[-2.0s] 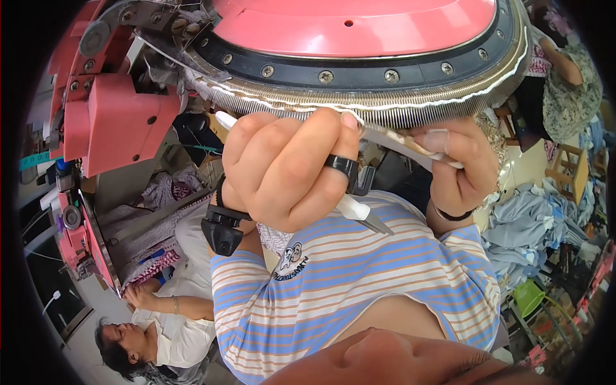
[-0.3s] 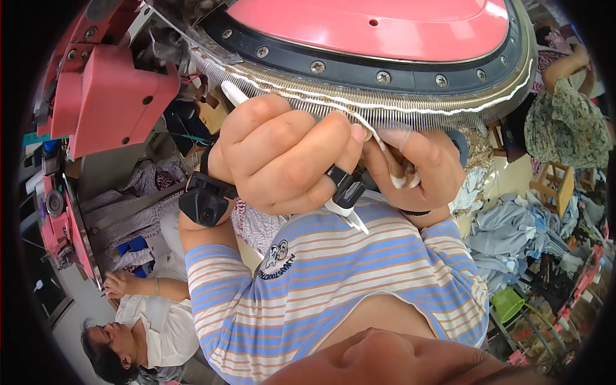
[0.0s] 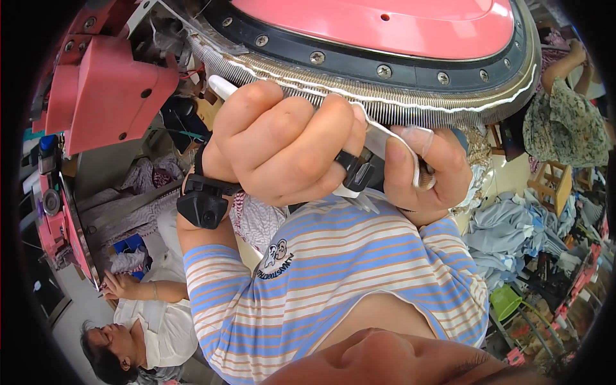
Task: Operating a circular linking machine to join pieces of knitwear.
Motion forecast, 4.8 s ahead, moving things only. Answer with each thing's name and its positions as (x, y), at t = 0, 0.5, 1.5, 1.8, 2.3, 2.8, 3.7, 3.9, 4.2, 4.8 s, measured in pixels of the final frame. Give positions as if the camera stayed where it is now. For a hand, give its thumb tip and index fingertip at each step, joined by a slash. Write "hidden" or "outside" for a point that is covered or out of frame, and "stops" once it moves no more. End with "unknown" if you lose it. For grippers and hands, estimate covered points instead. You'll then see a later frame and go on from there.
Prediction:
white three-pronged fork tool: (339, 189) (338, 187) (331, 188) (337, 193) (371, 202) (368, 199) (348, 199) (344, 213) (357, 210) (364, 217)
brown patterned knit piece with white lining: (383, 137) (377, 131) (368, 140) (373, 136) (407, 136) (417, 152) (382, 138) (387, 138) (393, 134) (405, 140)
left hand: (340, 119)/(337, 126) (335, 114)/(323, 126) (320, 120)/(321, 121) (334, 115)/(323, 132) (356, 126)/(378, 123) (356, 118)/(363, 133) (341, 119)/(341, 130) (354, 128)/(336, 145) (343, 130)/(363, 127) (372, 128)/(345, 160)
right hand: (376, 140)/(399, 130) (376, 133)/(404, 133) (370, 149)/(388, 134) (375, 141)/(400, 136) (401, 131)/(431, 134) (465, 154)/(484, 130) (383, 140)/(411, 133) (387, 136)/(418, 134) (392, 134)/(426, 134) (397, 135)/(426, 135)

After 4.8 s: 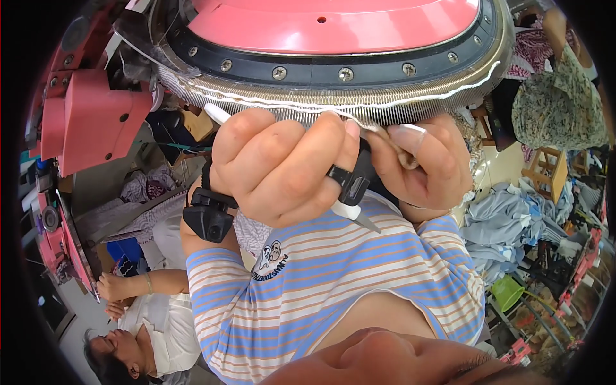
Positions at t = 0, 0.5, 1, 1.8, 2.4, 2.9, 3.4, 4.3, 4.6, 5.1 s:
white three-pronged fork tool: (342, 209) (336, 196) (321, 210) (319, 195) (354, 197) (351, 204) (349, 209) (328, 200) (320, 205) (341, 189)
brown patterned knit piece with white lining: (377, 132) (360, 132) (359, 133) (350, 132) (375, 126) (388, 148) (379, 147) (361, 137) (357, 134) (363, 126)
left hand: (342, 123)/(320, 155) (325, 120)/(315, 140) (321, 124)/(324, 134) (315, 119)/(310, 130) (337, 113)/(320, 146) (328, 131)/(345, 125) (332, 133)/(344, 133) (324, 117)/(313, 138) (321, 123)/(320, 134) (327, 114)/(309, 145)
right hand: (372, 129)/(396, 125) (367, 134)/(390, 129) (360, 134)/(388, 132) (363, 133)/(386, 126) (392, 122)/(414, 121) (432, 143)/(443, 118) (372, 134)/(389, 124) (368, 140)/(381, 132) (363, 136)/(389, 127) (369, 128)/(395, 120)

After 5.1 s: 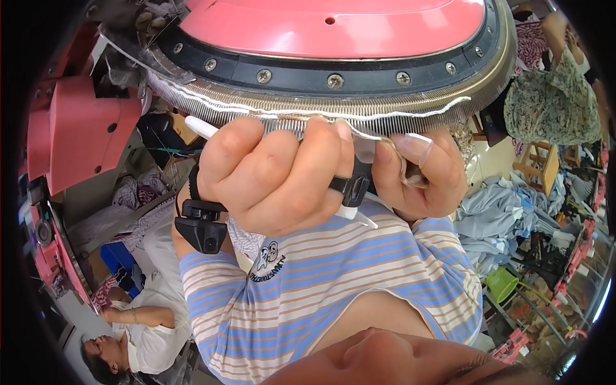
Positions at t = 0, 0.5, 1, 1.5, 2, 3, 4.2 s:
white three-pronged fork tool: (344, 211) (328, 137) (342, 118) (392, 125) (400, 131) (420, 132) (448, 91)
brown patterned knit piece with white lining: (366, 142) (371, 164) (370, 162) (385, 164) (408, 172) (437, 162) (455, 143)
left hand: (328, 131)/(309, 163) (321, 128)/(321, 91) (333, 119)/(335, 82) (370, 121)/(385, 94) (392, 128)/(382, 99) (435, 125)/(425, 97) (426, 97)/(443, 72)
right hand: (370, 141)/(399, 136) (372, 141)/(396, 141) (375, 137)/(403, 132) (396, 134)/(425, 134) (405, 134)/(436, 132) (417, 129)/(448, 127) (443, 113)/(446, 88)

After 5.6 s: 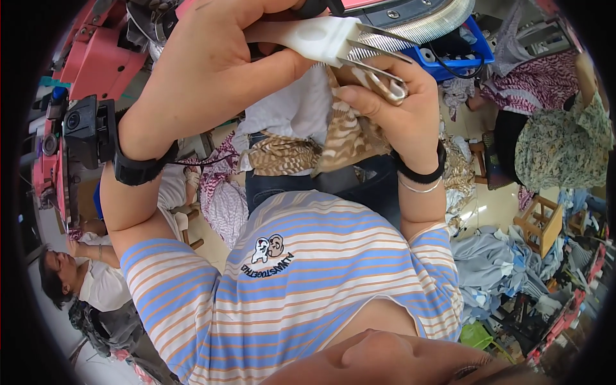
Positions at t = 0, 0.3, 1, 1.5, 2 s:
white three-pronged fork tool: (321, 40) (325, 42) (335, 58) (295, 81) (283, 87)
brown patterned knit piece with white lining: (352, 120) (352, 96) (342, 102) (322, 128) (302, 126)
left hand: (323, 43)/(288, 26) (308, 40)/(268, 20) (346, 63)/(306, 40) (307, 84)/(279, 66) (293, 89)/(264, 78)
right hand: (359, 96)/(359, 75) (354, 89)/(362, 70) (364, 86)/(383, 79) (327, 114)/(341, 98) (330, 115)/(345, 93)

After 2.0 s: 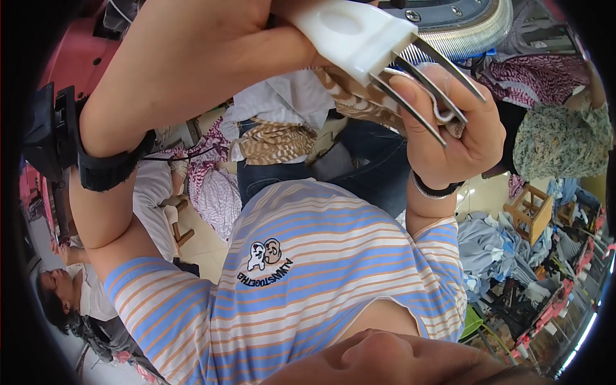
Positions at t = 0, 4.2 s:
white three-pronged fork tool: (350, 31) (264, 70)
brown patterned knit piece with white lining: (361, 98) (322, 123)
left hand: (363, 38)/(320, 9) (272, 82)/(215, 76)
right hand: (387, 88)/(420, 62) (353, 114)/(369, 92)

